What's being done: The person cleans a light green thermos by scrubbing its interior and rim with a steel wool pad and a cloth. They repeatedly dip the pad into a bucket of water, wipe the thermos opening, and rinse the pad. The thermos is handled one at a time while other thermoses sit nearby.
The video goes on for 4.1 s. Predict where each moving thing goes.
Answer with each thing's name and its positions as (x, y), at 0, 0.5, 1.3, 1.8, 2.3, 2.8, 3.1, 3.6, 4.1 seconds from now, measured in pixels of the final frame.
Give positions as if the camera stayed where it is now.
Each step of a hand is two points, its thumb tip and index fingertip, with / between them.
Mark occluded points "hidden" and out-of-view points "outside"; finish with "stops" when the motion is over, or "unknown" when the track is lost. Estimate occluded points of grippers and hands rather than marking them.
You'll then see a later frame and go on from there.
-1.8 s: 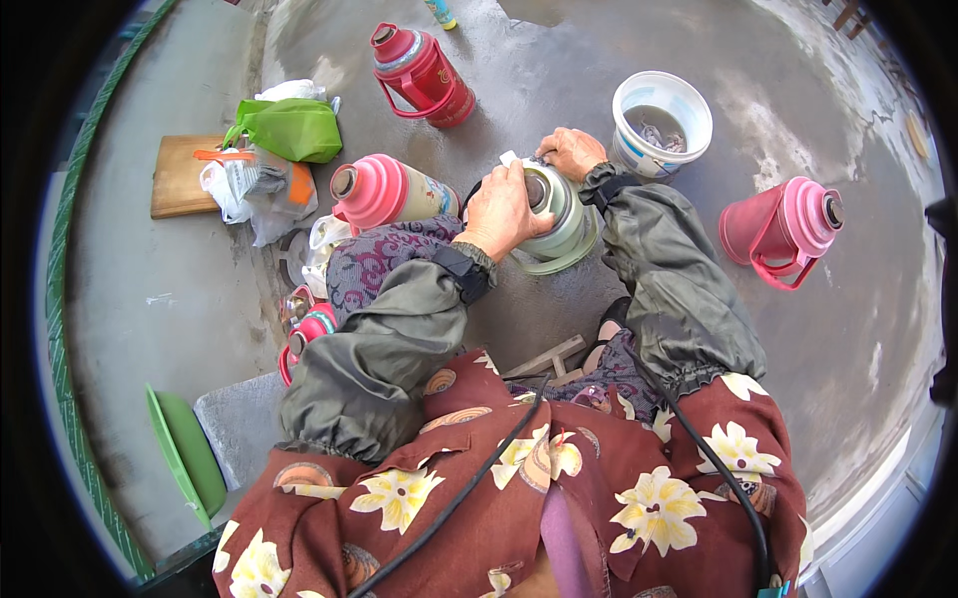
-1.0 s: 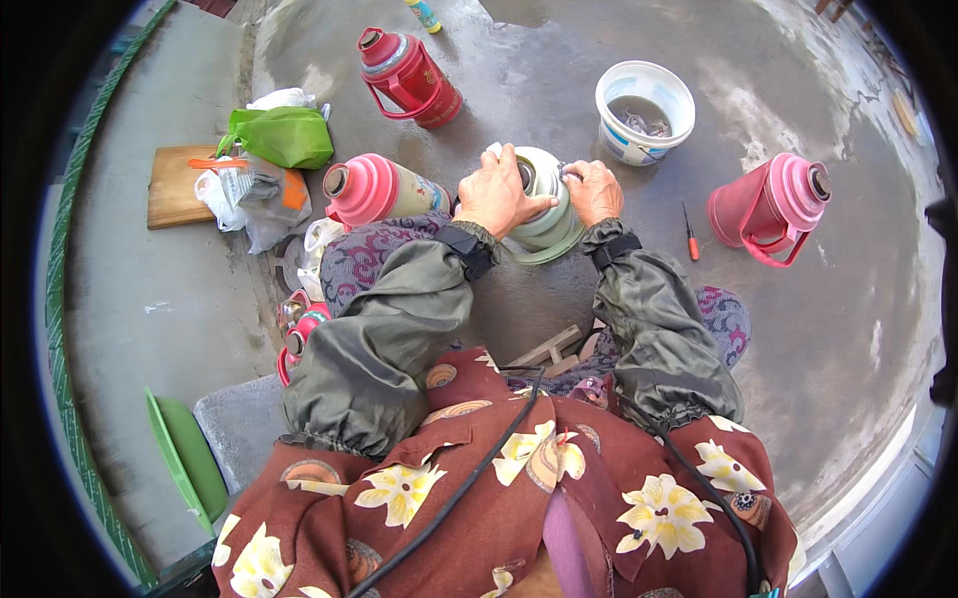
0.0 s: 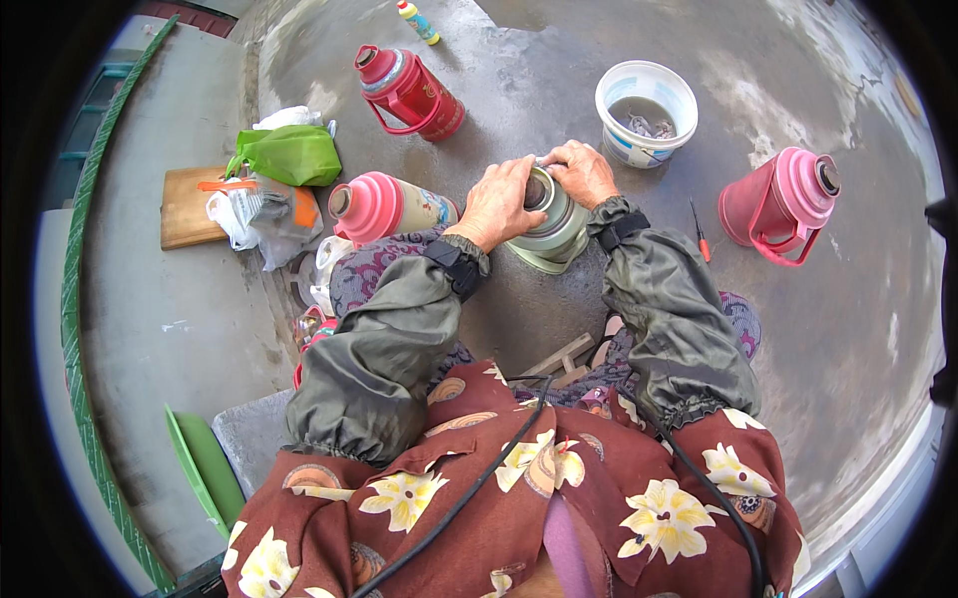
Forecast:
steel wool pad: (545, 164) (548, 166) (583, 205) (584, 182) (584, 200) (582, 199) (561, 163) (570, 188) (568, 218)
right hand: (547, 168)/(544, 163) (551, 172)/(547, 163) (566, 187)/(568, 180) (557, 162)/(563, 157) (576, 200)/(581, 190) (580, 208)/(581, 200) (561, 162)/(563, 156) (563, 190)/(568, 184) (570, 225)/(570, 215)

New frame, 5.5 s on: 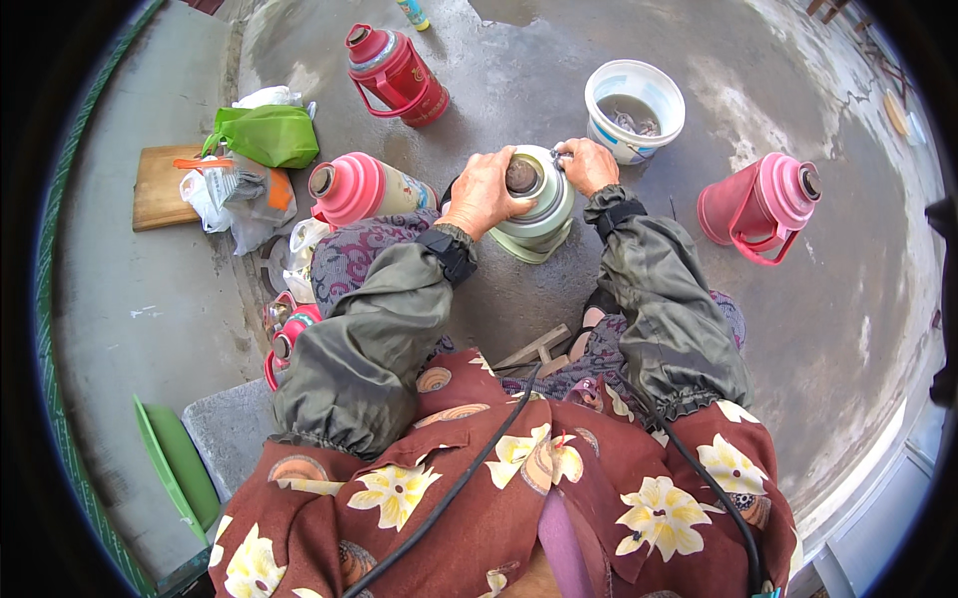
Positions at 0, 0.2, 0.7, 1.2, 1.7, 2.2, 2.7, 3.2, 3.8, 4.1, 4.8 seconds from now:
steel wool pad: (560, 158) (562, 169) (561, 154) (566, 181) (553, 162) (554, 152) (549, 222) (566, 233) (592, 245) (564, 198) (573, 202)
left hand: (530, 203)/(513, 149) (530, 200)/(512, 150) (527, 201)/(511, 150) (527, 200)/(511, 149) (529, 200)/(512, 150) (530, 198)/(514, 149) (531, 182)/(496, 149) (513, 178)/(507, 140) (522, 195)/(538, 153) (524, 191)/(529, 143) (526, 195)/(531, 143)
right hand: (559, 161)/(560, 150) (562, 171)/(564, 164) (558, 156)/(562, 151) (564, 184)/(570, 178) (549, 160)/(553, 156) (555, 152)/(557, 146) (549, 216)/(554, 212) (572, 216)/(575, 212) (587, 221)/(591, 213) (558, 199)/(563, 188) (564, 208)/(567, 200)

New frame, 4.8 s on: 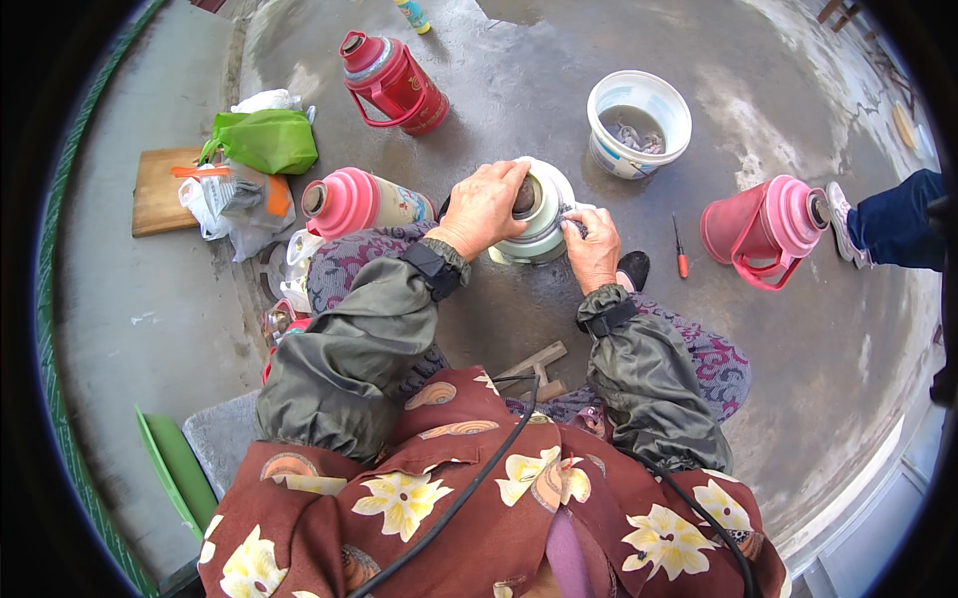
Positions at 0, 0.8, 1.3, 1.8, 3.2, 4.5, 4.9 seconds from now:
steel wool pad: (570, 223) (569, 176) (566, 229) (576, 216) (545, 188) (540, 162) (575, 199)
right hand: (562, 229)/(564, 221) (564, 176)/(567, 169) (563, 227)/(565, 220) (574, 220)/(579, 214) (540, 190)/(541, 183) (541, 164)/(544, 158) (563, 188)/(567, 185)

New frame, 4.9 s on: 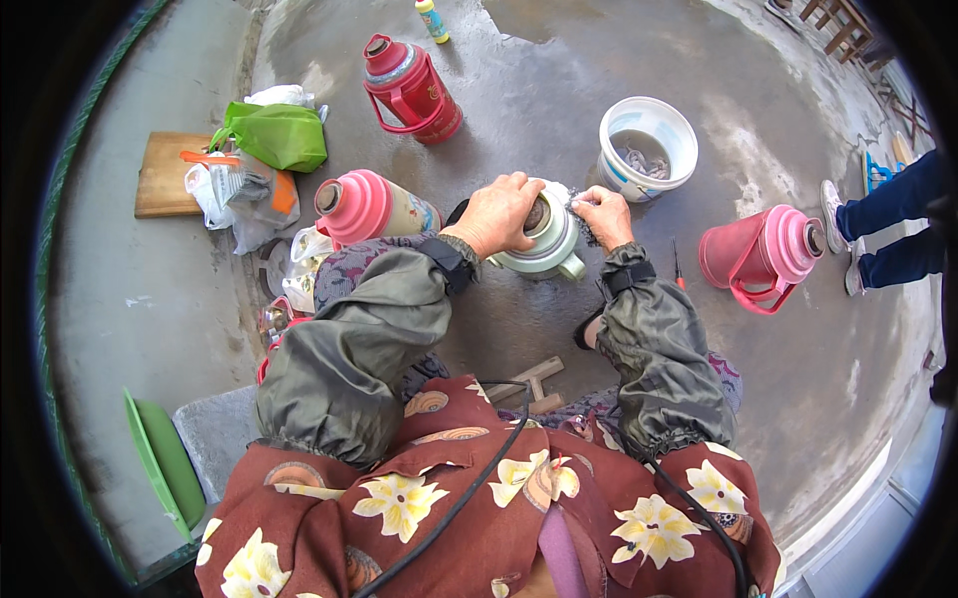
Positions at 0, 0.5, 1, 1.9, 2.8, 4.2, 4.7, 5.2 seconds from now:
light green thermos: (545, 235) (543, 232) (543, 233) (545, 235) (542, 236) (536, 239) (534, 243) (528, 245)
steel wool pad: (582, 218) (576, 244) (577, 239) (578, 218) (554, 181) (572, 213) (560, 226) (553, 235)
right hand: (572, 207)/(576, 205) (570, 236)/(574, 230) (573, 236)/(574, 231) (573, 222)/(578, 217) (552, 182)/(557, 176) (562, 222)/(569, 217) (562, 217)/(569, 214) (552, 221)/(557, 216)

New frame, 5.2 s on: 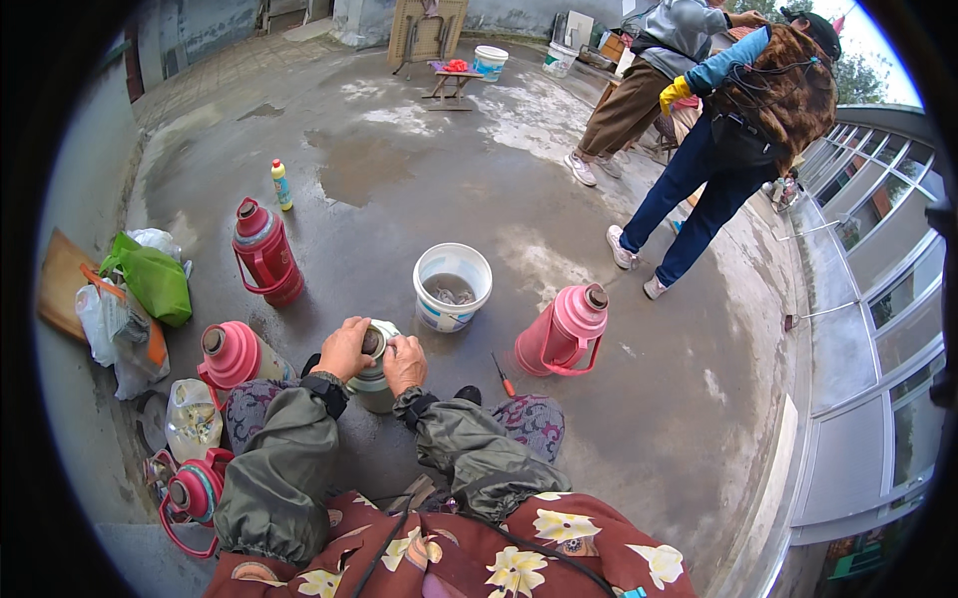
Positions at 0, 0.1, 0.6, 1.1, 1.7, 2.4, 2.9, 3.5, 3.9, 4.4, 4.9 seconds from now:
light green thermos: (374, 374) (375, 370) (383, 365) (387, 362) (385, 357) stops
steel wool pad: (392, 364) (391, 365) (442, 338) (417, 358) (402, 341) (386, 322) (392, 317) (401, 328) (407, 336) (402, 338) (400, 372)
left hand: (371, 363)/(367, 318) (376, 363)/(364, 316) (378, 357)/(358, 325) (363, 366)/(381, 335) (373, 361)/(367, 311) (374, 357)/(369, 310) unknown
right hand: (389, 353)/(392, 349) (392, 358)/(395, 353) (441, 322)/(441, 316) (414, 346)/(412, 341) (372, 318)/(373, 315) (386, 326)/(389, 321) (393, 319)/(396, 313) (389, 316)/(389, 314) (402, 339)/(405, 335) (395, 343)/(396, 337) (402, 370)/(403, 364)

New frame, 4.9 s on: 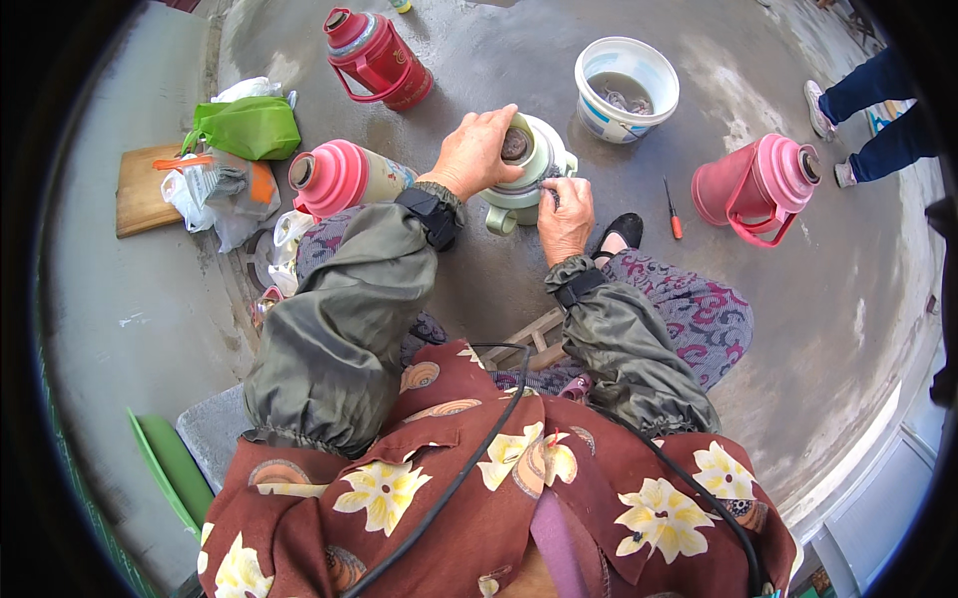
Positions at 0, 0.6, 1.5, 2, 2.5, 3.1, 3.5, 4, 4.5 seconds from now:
steel wool pad: (548, 191) (514, 116) (552, 158) (554, 137) (554, 149) (556, 164) (562, 162) (508, 83) (485, 92)
left hand: (514, 168)/(511, 106) (511, 173)/(510, 110) (508, 166)/(505, 105) (517, 174)/(511, 105) (517, 177)/(512, 107) (520, 170)/(511, 102) (520, 169)/(511, 105) (518, 89)/(513, 55) (488, 91)/(508, 79)
right hand: (550, 189)/(552, 181) (519, 119)/(517, 114) (545, 161)/(550, 154) (547, 138)/(555, 133) (524, 118)/(524, 115) (545, 177)/(547, 172) (560, 170)/(562, 163) (587, 48)/(563, 55) (627, 135)/(614, 119)

